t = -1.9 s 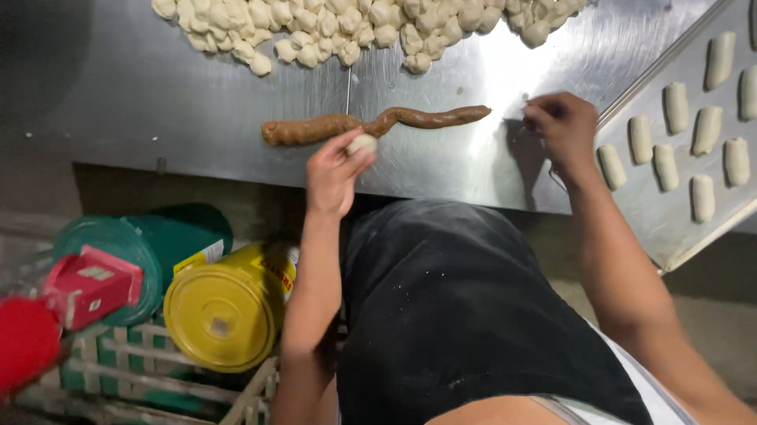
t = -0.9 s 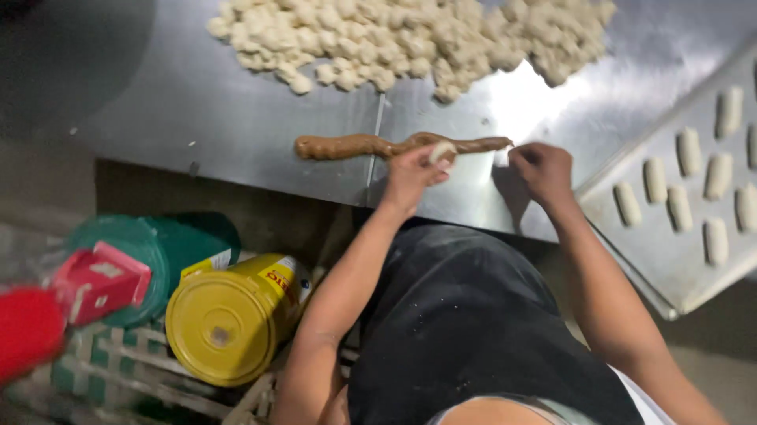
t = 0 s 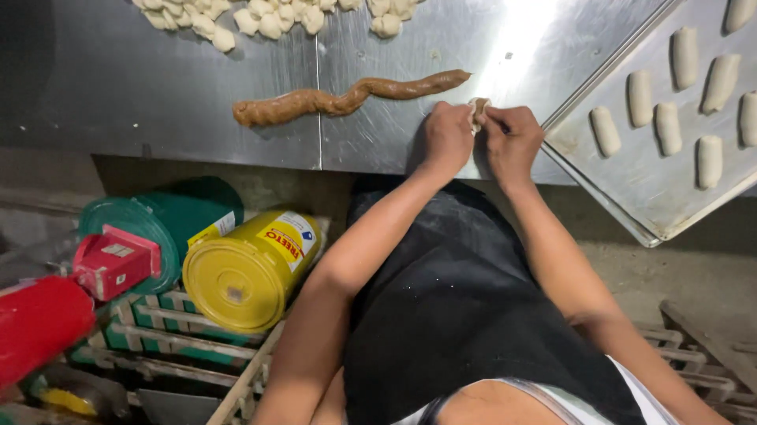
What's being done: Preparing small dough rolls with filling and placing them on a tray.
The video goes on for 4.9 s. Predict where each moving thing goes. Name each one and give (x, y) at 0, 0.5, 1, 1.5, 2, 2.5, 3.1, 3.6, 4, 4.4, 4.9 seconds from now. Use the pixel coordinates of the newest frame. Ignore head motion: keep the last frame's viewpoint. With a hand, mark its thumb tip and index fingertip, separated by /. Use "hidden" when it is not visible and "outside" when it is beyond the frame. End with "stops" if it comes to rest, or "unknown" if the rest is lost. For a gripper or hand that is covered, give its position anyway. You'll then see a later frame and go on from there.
small white dough piece: (479, 113) (477, 112) (476, 110) (474, 109) (468, 104) (479, 114) (491, 129) (500, 142) (606, 180) (624, 161) (617, 158)
small white dough piece: hidden hidden hidden hidden hidden hidden hidden (415, 35) (389, 78) (328, 117) (297, 131)
left hand: (466, 115)/(470, 114) (423, 127)/(424, 112) (457, 128)/(459, 122) (480, 106)/(475, 88) (468, 112)/(468, 93) (470, 122)/(476, 107) (356, 147)/(343, 140) (420, 47)/(418, 20) (393, 92)/(378, 72) (328, 123)/(321, 105) (295, 137)/(291, 122)
right hand: (486, 118)/(492, 110) (462, 74)/(494, 29) (479, 85)/(499, 50) (476, 107)/(489, 94) (478, 109)/(489, 94) (484, 127)/(483, 105) (485, 44)/outside (505, 163)/(511, 145) (608, 189)/(607, 171) (619, 171)/(633, 163) (440, 89)/(439, 67)

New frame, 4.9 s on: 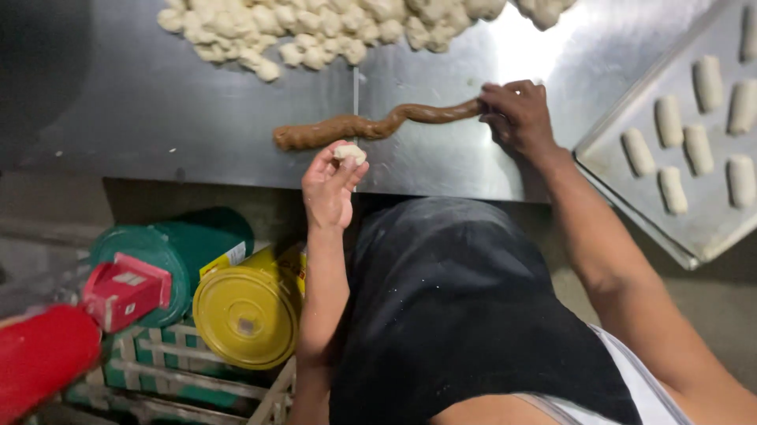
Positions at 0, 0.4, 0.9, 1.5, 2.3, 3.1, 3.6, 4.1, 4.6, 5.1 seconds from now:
small white dough piece: (349, 153) (346, 151) (485, 108) (493, 131) hidden (492, 147) (502, 141) (485, 150) (495, 148) (505, 146)
left hand: (347, 159)/(343, 146) (343, 153)/(340, 140) (488, 115)/(488, 97) (489, 140)/(483, 138) (450, 135)/(449, 125) (491, 140)/(492, 128) (492, 144)/(501, 127) (478, 154)/(483, 136) (353, 187)/(345, 185) (366, 150)/(360, 149)
right hand: (484, 119)/(485, 98) (497, 111)/(497, 107) (489, 118)/(493, 106) (503, 138)/(506, 131) (471, 104)/(495, 70) (500, 143)/(504, 129) (502, 142)/(511, 126) (500, 170)/(498, 142) (496, 71)/(564, 29) (508, 158)/(517, 143)

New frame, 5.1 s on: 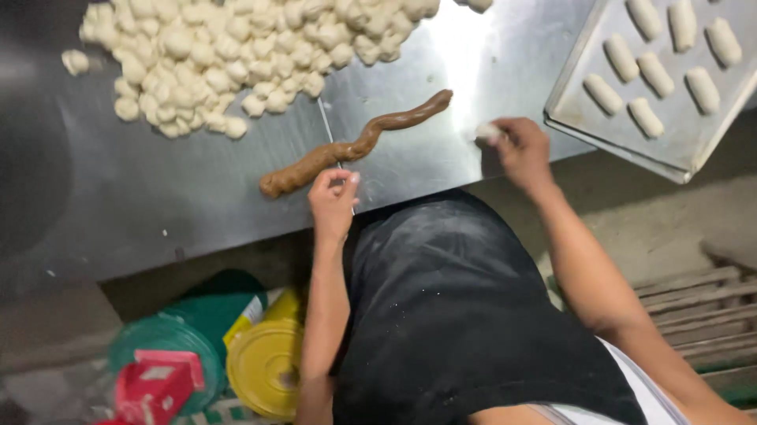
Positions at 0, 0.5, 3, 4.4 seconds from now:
metal tray of dough rolls: (656, 59) (656, 59) (403, 91) (60, 158)
small white dough piece: (646, 118) (646, 118) (437, 181) hidden
small white dough piece: (487, 132) (679, 147) (512, 176) hidden
left hand: (353, 178)/(347, 177) (454, 140)/(447, 140) (383, 196)/(388, 165) (219, 167)/(218, 166)
right hand: (494, 143)/(498, 125) (674, 161)/(683, 144) unknown

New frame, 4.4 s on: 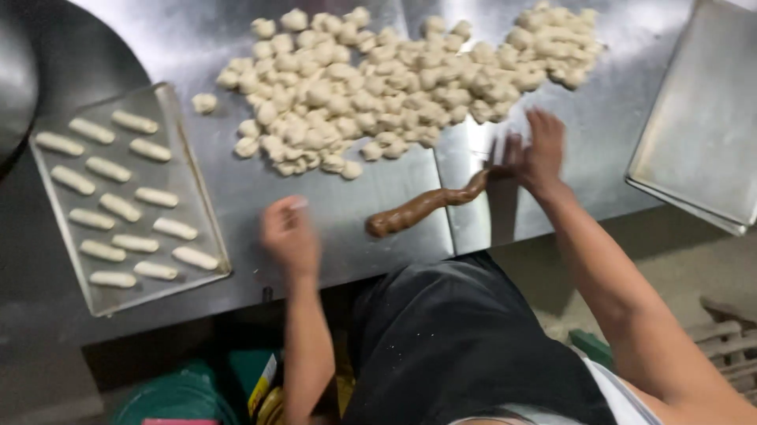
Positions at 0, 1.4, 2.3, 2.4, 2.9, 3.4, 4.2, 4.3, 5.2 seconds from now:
long brown rope of filling: (459, 196) (459, 196) (459, 196) (411, 188) (365, 201) (388, 199) (413, 193) stops
metal baking tray: (704, 118) (745, 80) (716, 76) (655, 115) stops
small white dough piece: hidden hidden hidden hidden hidden (289, 170) (353, 231) (369, 202) (497, 181)
left hand: (295, 207)/(293, 206) (596, 155)/(565, 151) (560, 163)/(541, 149) (504, 169)/(495, 150) (386, 189)/(372, 177) (284, 176)/(278, 162) (352, 229)/(347, 223) (377, 214)/(368, 201) (501, 176)/(496, 171)
right hand: (511, 139)/(525, 116) outside (678, 43)/(704, 12) (599, 96)/(607, 68) (456, 169)/(455, 159) (462, 152)/(468, 138) (459, 169)/(448, 154) (445, 178)/(433, 167) (511, 179)/(508, 162)

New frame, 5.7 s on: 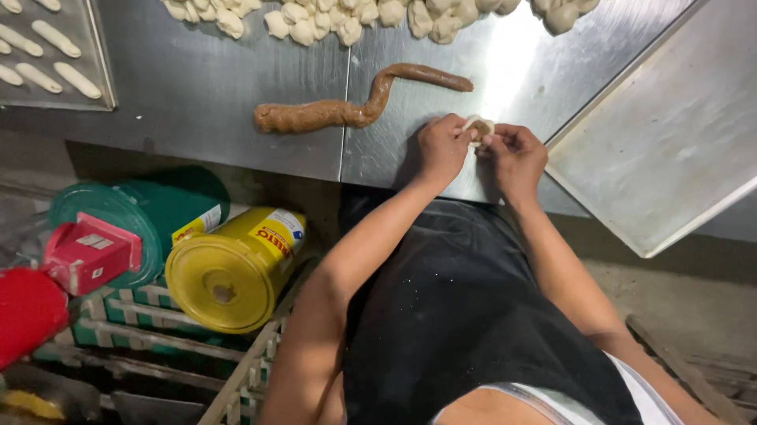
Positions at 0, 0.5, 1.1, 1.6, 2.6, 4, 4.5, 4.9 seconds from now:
small white dough piece: (478, 129) (491, 129) (485, 132) (479, 135) (485, 143) (614, 132) (686, 62) (734, 15)
left hand: (473, 134)/(465, 128) (453, 143)/(461, 128) (448, 142)/(449, 137) (477, 132)/(472, 122) (472, 146)/(476, 131) (360, 158)/(355, 153) (378, 188)/(372, 186) (514, 148)/(511, 148)
right hand: (489, 137)/(491, 132) (504, 86)/(519, 76) (466, 106)/(488, 73) (470, 136)/(484, 124) (489, 151)/(485, 134) (632, 135)/(618, 120) outside outside

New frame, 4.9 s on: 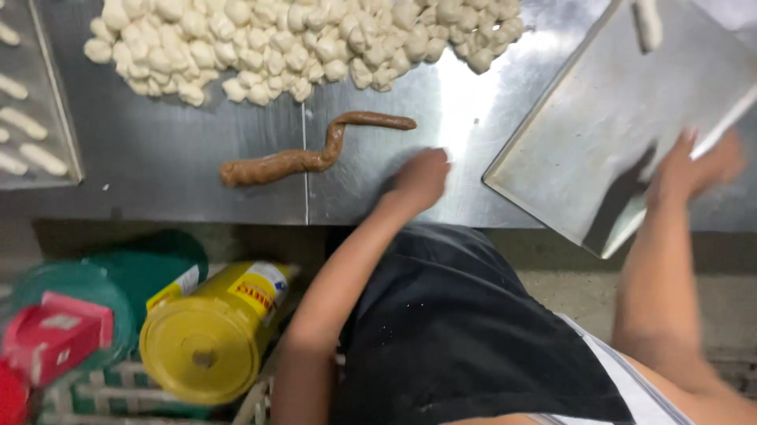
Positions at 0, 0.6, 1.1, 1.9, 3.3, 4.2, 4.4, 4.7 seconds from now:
metal baking tray: (627, 118) (521, 160) (596, 141) stops
small white dough piece: hidden hidden hidden hidden (432, 147) (402, 150) (400, 146) hidden
left hand: (444, 167)/(441, 167) (422, 172)/(427, 173) (152, 77)/(150, 64) outside (431, 155)/(439, 137) (402, 155)/(406, 149) (394, 160)/(402, 155) (365, 152)/(367, 143)
right hand: (684, 141)/(730, 138) (581, 224)/(585, 232) (454, 216)/(475, 199) (406, 145)/(410, 133) (446, 156)/(452, 137) (412, 148)/(413, 144) (411, 138)/(413, 130) (391, 109)/(415, 70)

